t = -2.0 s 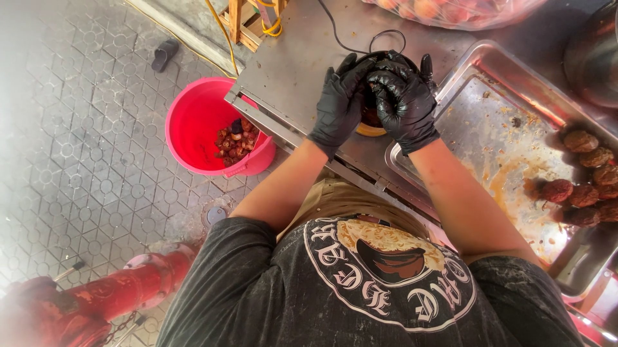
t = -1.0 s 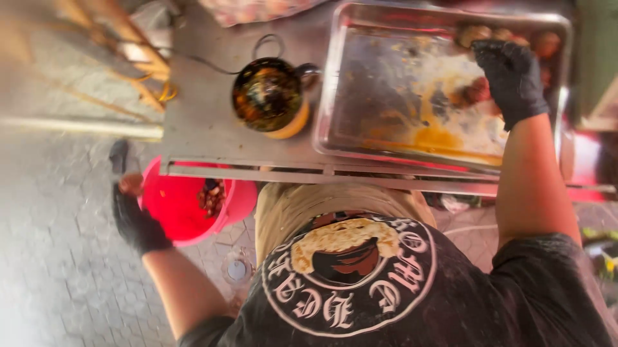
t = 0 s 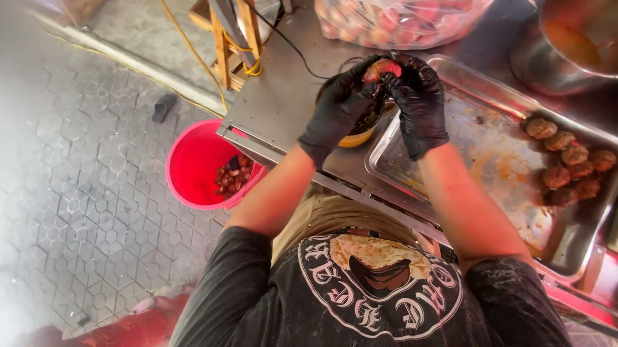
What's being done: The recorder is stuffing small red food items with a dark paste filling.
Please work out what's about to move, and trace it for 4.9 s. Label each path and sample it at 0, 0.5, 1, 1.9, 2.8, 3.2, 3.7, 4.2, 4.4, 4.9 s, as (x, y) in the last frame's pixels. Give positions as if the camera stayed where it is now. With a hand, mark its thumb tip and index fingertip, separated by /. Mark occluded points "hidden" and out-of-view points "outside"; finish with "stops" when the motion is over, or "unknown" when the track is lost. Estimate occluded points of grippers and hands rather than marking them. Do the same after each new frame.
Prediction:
small round red fruit: (382, 71) (360, 80) (360, 87) (368, 92) (366, 89) (365, 92) (363, 91) (355, 83) (350, 80) (345, 85)
left hand: (372, 93)/(375, 71) (347, 94)/(356, 63) (353, 86)/(356, 46) (357, 100)/(366, 75) (375, 115)/(366, 72) (371, 109)/(364, 72) (369, 110)/(360, 71) (357, 98)/(352, 68) (347, 93)/(343, 67) (330, 91)/(336, 72)
right hand: (389, 79)/(397, 59) (380, 92)/(377, 71) (376, 105)/(371, 82) (373, 97)/(373, 81) (376, 99)/(370, 83) (374, 98)/(370, 82) (373, 98)/(367, 82) (371, 91)/(358, 69) (368, 85)/(353, 66) (360, 87)/(348, 70)

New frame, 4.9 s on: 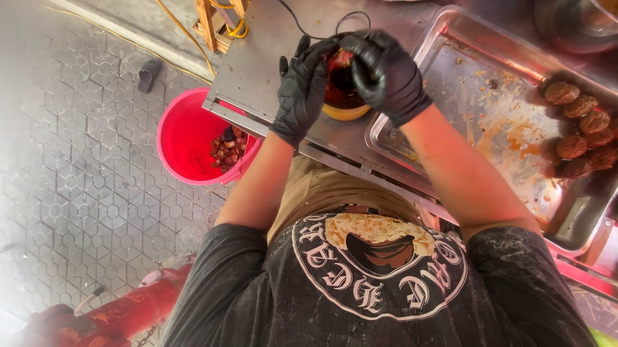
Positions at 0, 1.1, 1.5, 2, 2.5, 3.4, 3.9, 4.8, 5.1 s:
small round red fruit: (341, 60) (336, 65) (337, 74) (334, 77) (332, 78) (330, 86) (330, 78) stops
left hand: (325, 67)/(331, 44) (328, 70)/(331, 49) (325, 76)/(330, 54) (329, 80)/(326, 54) (334, 85)/(325, 74) (345, 97)/(322, 76) (350, 89)/(324, 63) (345, 82)/(315, 59) (346, 83)/(310, 51)
right hand: (358, 61)/(344, 42) (359, 72)/(339, 48) (356, 82)/(336, 64) (352, 76)/(336, 59) (350, 67)/(340, 55) (346, 71)/(337, 62) (342, 68)/(338, 51) (345, 74)/(341, 60) (347, 67)/(340, 54)

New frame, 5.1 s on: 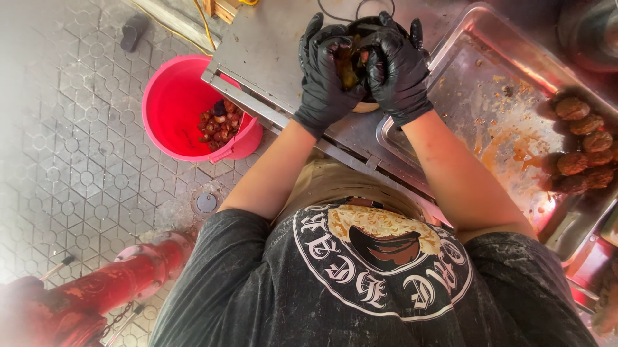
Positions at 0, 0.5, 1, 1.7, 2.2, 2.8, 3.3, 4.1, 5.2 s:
small round red fruit: (351, 63) (435, 17) (236, 64) hidden hidden hidden hidden hidden hidden
wrinkled red-brown fruit: (572, 109) (572, 109) (572, 109) (570, 104) (413, 39) (392, 57) (374, 62) hidden (380, 68)
left hand: (371, 72)/(340, 32) (381, 75)/(352, 33) (213, 56)/(239, 41) (198, 50)/(181, 29) (394, 39)/(396, 9) (369, 71)/(387, 39) (379, 69)/(385, 46) (378, 87)/(382, 47) (371, 70)/(381, 43)
right hand: (373, 55)/(368, 39) outside (446, 50)/(451, 12) (559, 110)/(573, 104) (401, 54)/(415, 14) (404, 67)/(402, 38) (389, 49)/(385, 30) (371, 67)/(382, 30) (389, 85)/(397, 71)

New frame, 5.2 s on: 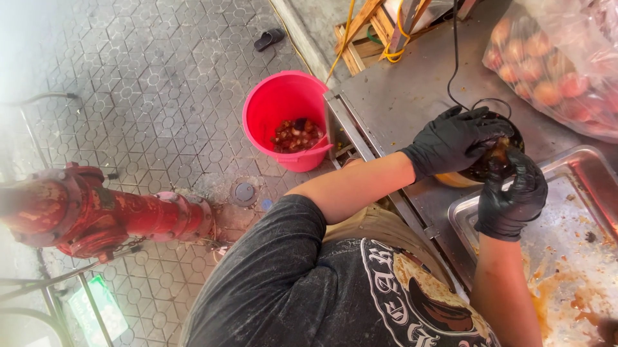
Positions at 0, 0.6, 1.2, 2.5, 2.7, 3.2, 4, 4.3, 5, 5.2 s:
wrinkled red-brown fruit: (498, 149) (492, 155) hidden (510, 156) (528, 154) (531, 147) (474, 110) (477, 98) (456, 14) (470, 108)
left hand: (487, 147)/(509, 130) (493, 157)/(513, 143) (493, 155)/(512, 147) (485, 155)/(518, 134) (486, 154)/(516, 134) (487, 163)/(514, 149) (469, 105)/(482, 92) (465, 102)/(478, 86) outside (455, 100)/(472, 77)
right hand: (495, 167)/(511, 158) (476, 172)/(496, 168) (489, 176)/(493, 166) (500, 166)/(526, 148) (523, 168)/(540, 147) (540, 157)/(554, 142) (478, 151)/(482, 126) (495, 144)/(494, 124) (481, 155)/(485, 140) (482, 147)/(480, 132)

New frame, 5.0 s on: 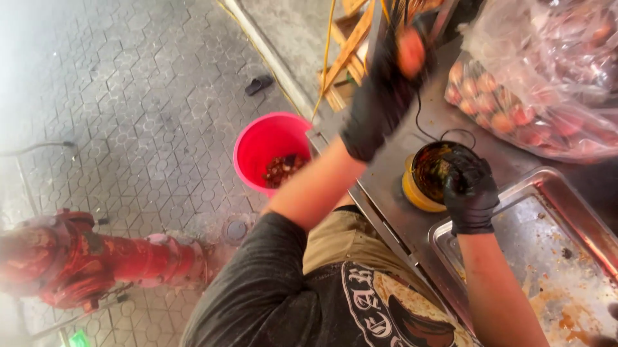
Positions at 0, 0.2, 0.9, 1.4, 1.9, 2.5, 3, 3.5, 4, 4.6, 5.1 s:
wrinkled red-brown fruit: (410, 51) (436, 129) (437, 131) (441, 129) (444, 126) (443, 131) (446, 138) hidden hidden hidden hidden
left hand: (384, 38)/(406, 20) (422, 123)/(435, 102) (425, 128)/(433, 105) (361, 13)/outside (433, 133)/(443, 103) (436, 129)/(444, 111) (437, 143)/(452, 123) stops
right hand: (452, 171)/(453, 157) (450, 164)/(448, 151) (452, 164)/(450, 149) (452, 171)/(452, 159) (450, 155)/(450, 136) (446, 152)/(445, 139) (447, 160)/(453, 142) stops

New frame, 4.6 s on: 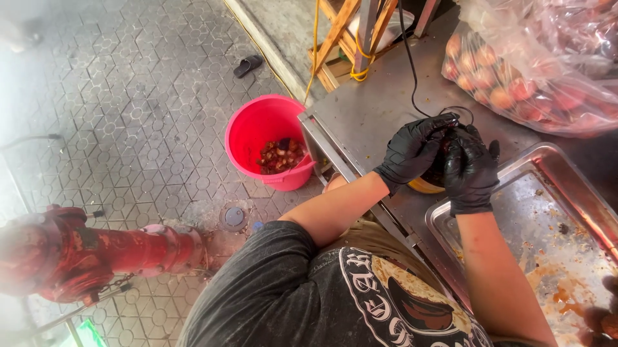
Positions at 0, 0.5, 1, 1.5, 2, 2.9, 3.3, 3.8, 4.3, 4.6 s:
wrinkled red-brown fruit: hidden hidden hidden hidden hidden hidden (415, 91) (289, 89) hidden hidden
reddish fruit half: hidden hidden hidden hidden hidden hidden (504, 130) (411, 104) hidden hidden
left hand: (438, 138)/(451, 122) (439, 137)/(450, 118) (439, 137)/(453, 118) (441, 140)/(452, 121) (440, 139)/(451, 119) (438, 127)/(449, 109) (406, 80)/(423, 62) (303, 87)/(283, 56) (263, 90)/(263, 80) (419, 86)/(431, 58)
right hand: (450, 148)/(452, 134) (446, 148)/(451, 135) (449, 145)/(453, 133) (447, 148)/(451, 133) (445, 148)/(450, 134) (454, 141)/(455, 128) (523, 122)/(515, 112) (419, 92)/(400, 82) (440, 144)/(421, 128) (592, 239)/(590, 219)

